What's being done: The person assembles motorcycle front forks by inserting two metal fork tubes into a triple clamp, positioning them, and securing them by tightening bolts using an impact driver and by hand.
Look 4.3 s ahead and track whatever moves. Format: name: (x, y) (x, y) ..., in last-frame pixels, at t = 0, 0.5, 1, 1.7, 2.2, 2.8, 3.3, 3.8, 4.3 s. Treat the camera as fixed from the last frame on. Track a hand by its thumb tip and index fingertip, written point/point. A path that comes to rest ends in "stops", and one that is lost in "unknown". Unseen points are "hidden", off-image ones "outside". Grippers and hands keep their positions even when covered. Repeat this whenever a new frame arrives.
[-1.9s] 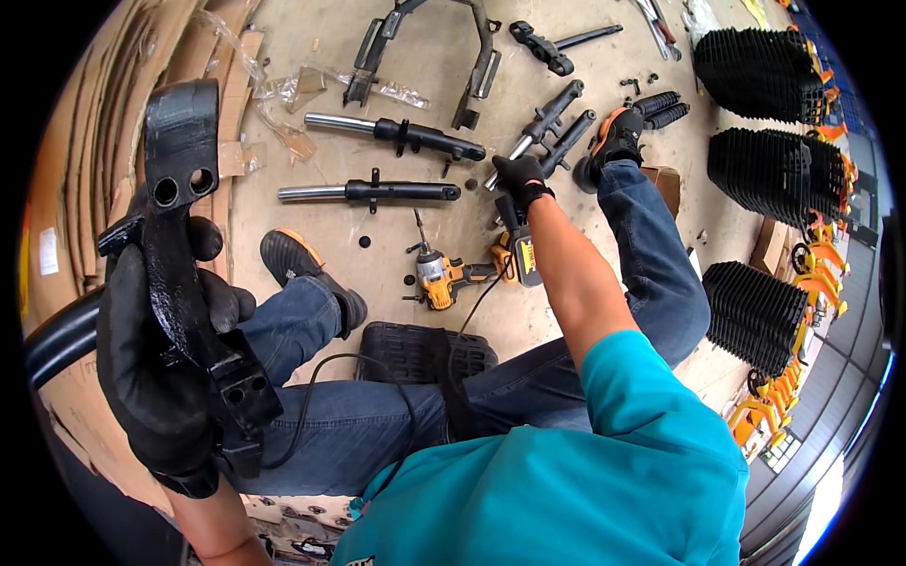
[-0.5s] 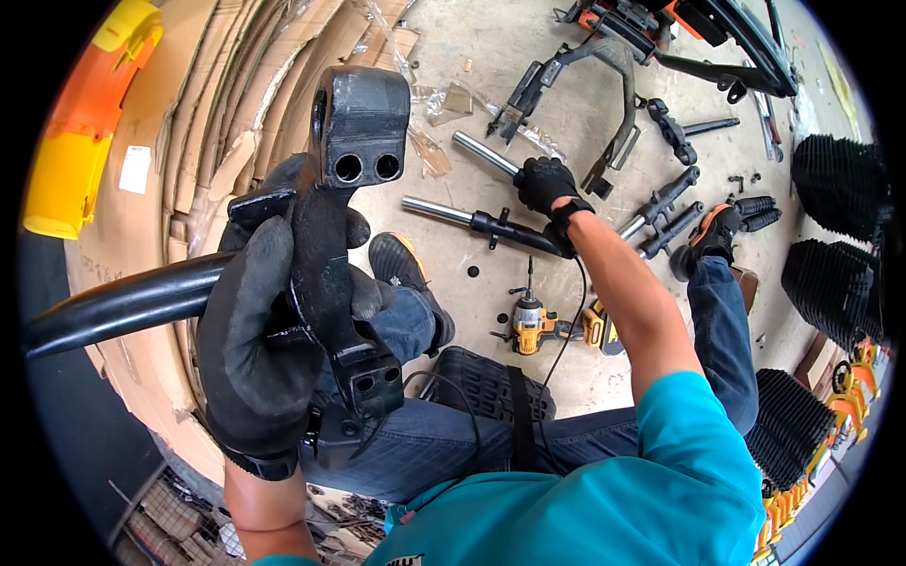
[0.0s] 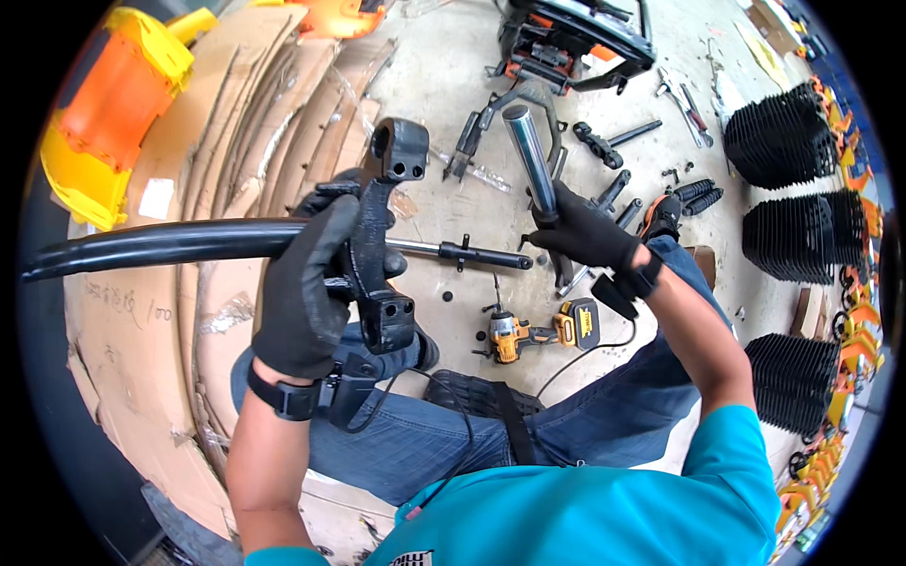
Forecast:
black triple clamp with steering stem: (362, 238) (392, 247) (397, 245) (395, 259) (397, 263) (397, 264) (394, 265) (397, 265) (416, 274)
black fork tube with orange reflector: (546, 212) (668, 320) (691, 305) (640, 290) (651, 289) (644, 287) (646, 293) (626, 286) (609, 281)
left hand: (338, 210)/(368, 196) (365, 208)/(402, 195) (379, 210)/(414, 197) (370, 217)/(417, 214) (375, 219)/(425, 218) (376, 222)/(416, 227) (378, 218)/(425, 216) (385, 222)/(428, 212) (411, 250)/(433, 235)
right hand: (535, 238)/(543, 212) (545, 286)/(551, 260) (602, 224)/(574, 208) (531, 285)/(539, 266) (536, 288)/(544, 271) (543, 292)/(552, 273) (548, 294)/(552, 274) (541, 288)/(549, 272) (540, 289)/(549, 267)

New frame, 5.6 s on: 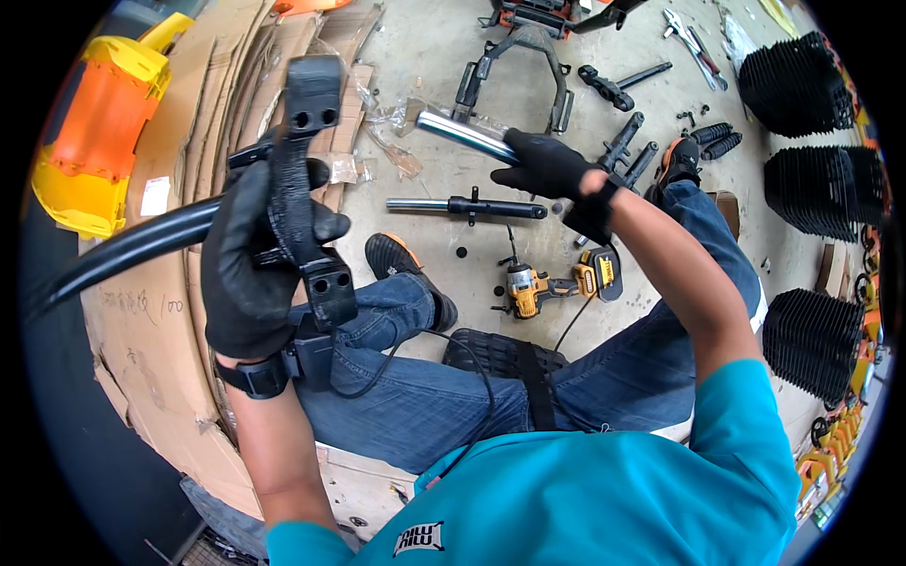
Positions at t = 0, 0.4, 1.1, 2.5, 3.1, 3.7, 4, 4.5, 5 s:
black triple clamp with steering stem: (289, 201) (249, 237) (243, 227) (398, 190) (466, 190) (463, 188) (480, 192) (471, 225) (498, 211)
black fork tube with orange reflector: (521, 158) (457, 158) (480, 163) stops
grey and chrome fork tube: (619, 146) (619, 146) (619, 146) (644, 168) (640, 177) (628, 148) (624, 163) (665, 156) (636, 151)
left hand: (243, 183)/(293, 150) (215, 230)/(256, 208) (235, 218)/(241, 196) (359, 163)/(412, 162) (406, 141)/(486, 106) (422, 142)/(496, 125) (450, 153)/(499, 137) (450, 169)/(517, 154) (471, 177)/(514, 161)
right hand: (500, 175)/(512, 154) (451, 168)/(442, 161) (479, 169)/(481, 162) (666, 165)/(658, 142) (658, 199)/(670, 142) (662, 139)/(649, 120) (656, 142)/(646, 133) (651, 180)/(680, 138) (628, 188)/(661, 136)

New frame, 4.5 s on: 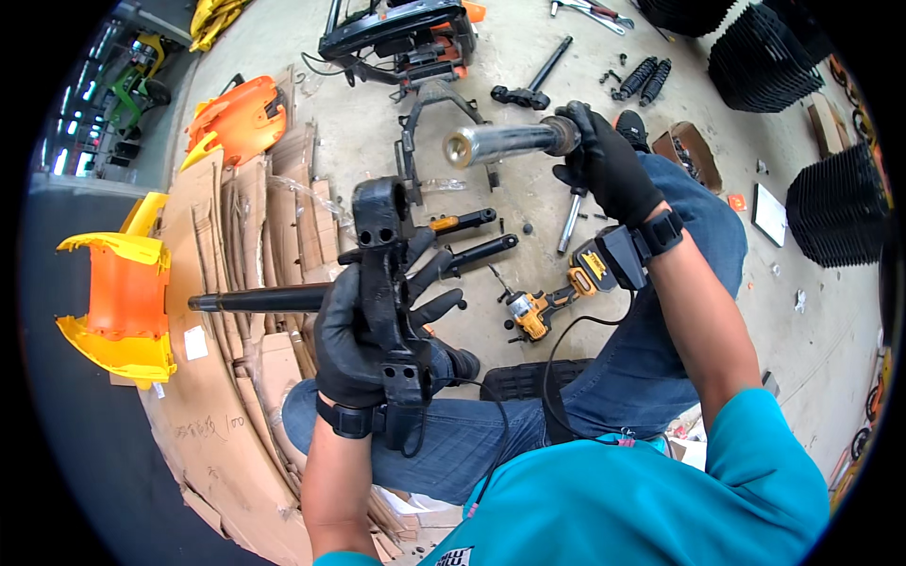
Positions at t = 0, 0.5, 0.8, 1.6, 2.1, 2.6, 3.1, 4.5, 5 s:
black triple clamp with steering stem: (379, 294) (392, 276) (391, 271) (399, 270) (390, 280) (358, 283) (372, 284) (357, 232) (379, 229)
grey and chrome fork tube: (559, 136) (533, 148) (526, 146) (525, 143) (508, 161) (448, 203) (440, 211) (418, 165) (431, 159)
left hand: (342, 265)/(395, 225) (356, 265)/(394, 233) (353, 260)/(397, 229) (366, 257)/(402, 239) (359, 268)/(384, 246) (352, 290)/(352, 258) (363, 269)/(363, 251) (369, 221)/(362, 210) (376, 224)/(366, 207)
right hand: (560, 165)/(559, 112) (545, 184)/(547, 121) (543, 132)/(544, 128) (537, 153)/(550, 111) (535, 142)/(532, 139) (464, 196)/(460, 184) (454, 212)/(449, 205) (564, 185)/(559, 186) (567, 199)/(596, 198)

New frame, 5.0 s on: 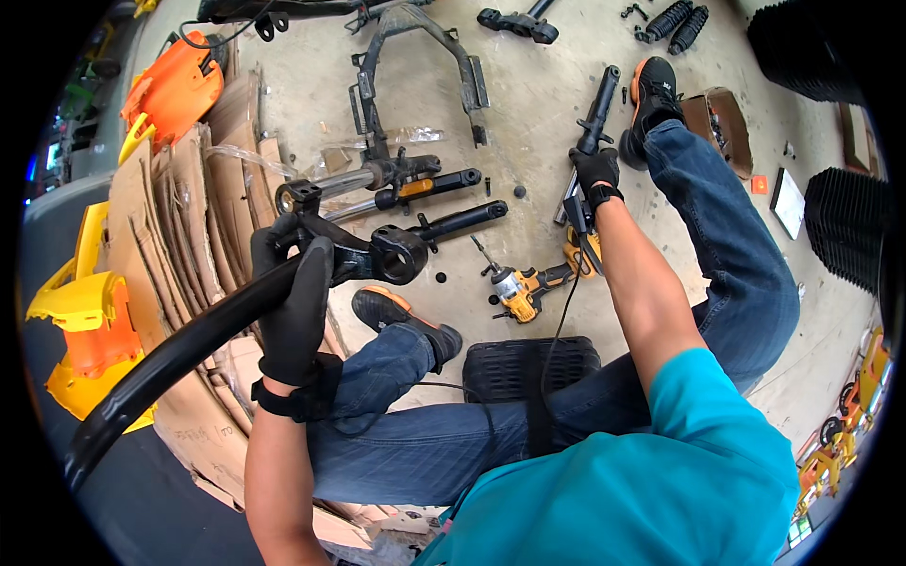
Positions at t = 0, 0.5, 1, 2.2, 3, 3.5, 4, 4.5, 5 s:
black triple clamp with steering stem: (323, 252) (333, 235) (320, 221) (313, 227) (300, 206) (299, 215) (310, 222) (313, 232) (320, 226)
black fork tube with orange reflector: (396, 194) (396, 194) (396, 194) (396, 194) (381, 204) (353, 205) (314, 206) stops
black and chrome fork tube: (432, 231) (442, 227) (412, 239) hidden (317, 245) stops
grey and chrome fork tube: (378, 174) (381, 171) (374, 173) (350, 169) hidden hidden (302, 168) (353, 174) (368, 165)
left hand: (318, 248)/(302, 222) (319, 225)/(304, 199) (299, 208)/(299, 187) (290, 224)/(290, 197) (293, 202)/(294, 188) (296, 206)/(304, 208) (314, 222)/(306, 203) (292, 220)/(284, 198) (306, 213)/(291, 189)
right hand: (571, 153)/(604, 153) (476, 207)/(488, 186) (457, 238)/(457, 220) (369, 250)/(365, 237) (449, 208)/(452, 194) (367, 228)/(361, 207) (371, 224)/(360, 200) (518, 160)/(519, 154) (579, 132)/(586, 137)

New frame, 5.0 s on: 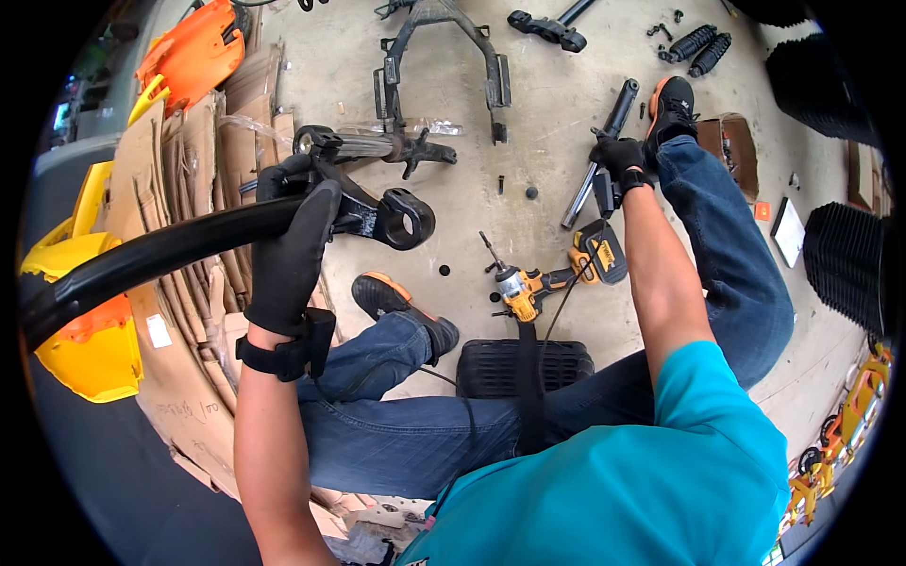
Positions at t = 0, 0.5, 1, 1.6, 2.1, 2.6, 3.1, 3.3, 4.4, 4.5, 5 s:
black triple clamp with steering stem: (340, 202) (338, 209) (340, 216) (323, 217) (300, 219) (302, 223) (317, 209) (311, 200) stops
grey and chrome fork tube: (396, 147) (394, 149) (392, 165) (386, 170) (377, 165) (368, 174) (357, 172) (365, 164) (399, 160) (398, 158) (379, 156)
grey and chrome fork tube: (604, 149) (589, 147) (527, 183) (469, 208) (435, 210) (430, 213) (436, 215) (428, 222) (432, 232) stops
left hand: (328, 188)/(314, 163) (322, 199)/(312, 168) (334, 206)/(321, 168) (318, 220)/(314, 169) (290, 224)/(288, 181) (292, 229)/(290, 182) (311, 208)/(309, 170) (305, 199)/(304, 163) (310, 197)/(307, 156) (307, 197)/(306, 156) (297, 187)/(301, 158)
right hand: (593, 140)/(598, 146) (579, 133)/(586, 146) (519, 180)/(514, 163) (479, 170)/(475, 184) (452, 173)/(433, 194) (446, 180)/(433, 197) (449, 184)/(446, 203) (439, 190)/(436, 207) (451, 204)/(434, 238) (455, 213)/(450, 247) (448, 249)/(434, 210)

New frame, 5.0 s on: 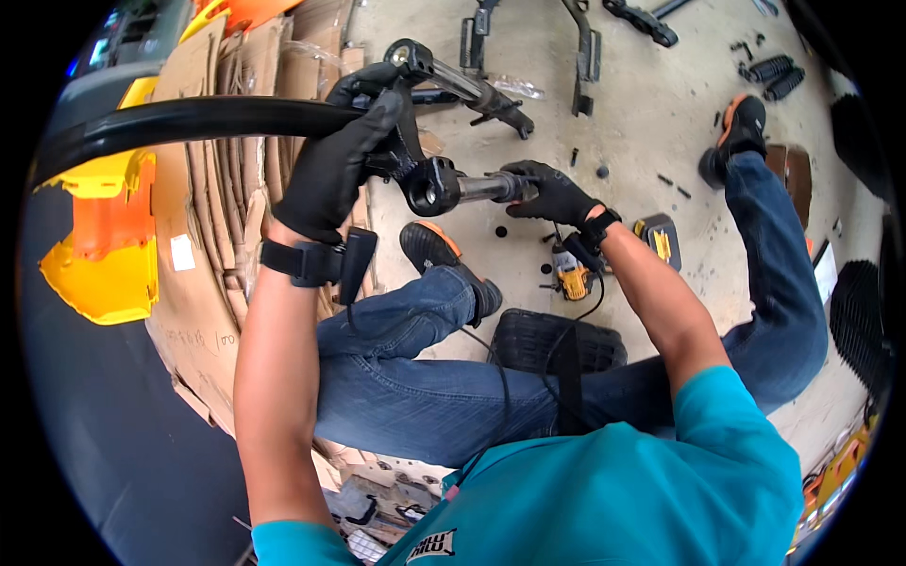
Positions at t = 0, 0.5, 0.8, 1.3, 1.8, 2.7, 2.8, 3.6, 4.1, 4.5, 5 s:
black triple clamp with steering stem: (399, 130) (383, 114) (375, 117) (335, 112) (342, 107) (358, 108) (359, 107) (396, 135) (441, 159) (444, 157) (422, 207)
grey and chrome fork tube: (484, 98) (464, 83) (465, 82) (464, 88) (468, 85) (481, 83) (483, 83) (481, 82) (522, 101) (532, 119) (502, 147)
grey and chrome fork tube: (510, 187) (501, 193) (502, 191) (485, 185) (477, 188) (485, 193) (488, 192) (505, 201) (518, 222) (545, 218) (512, 205)
left hand: (389, 109)/(395, 83) (371, 90)/(377, 73) (368, 136)/(373, 99) (325, 90)/(336, 70) (328, 80)/(345, 62) (343, 88)/(352, 65) (348, 87)/(354, 65) (393, 152)/(391, 115) (439, 158)/(430, 120) (432, 147)/(429, 123) (413, 187)/(402, 164)
right hand: (513, 213)/(505, 172) (507, 219)/(499, 200) (511, 226)/(490, 198) (507, 208)/(496, 187) (495, 207)/(489, 178) (504, 224)/(476, 182) (507, 221)/(479, 184) (520, 227)/(488, 198) (537, 242)/(499, 201) (553, 207)/(553, 188) (496, 212)/(514, 195)

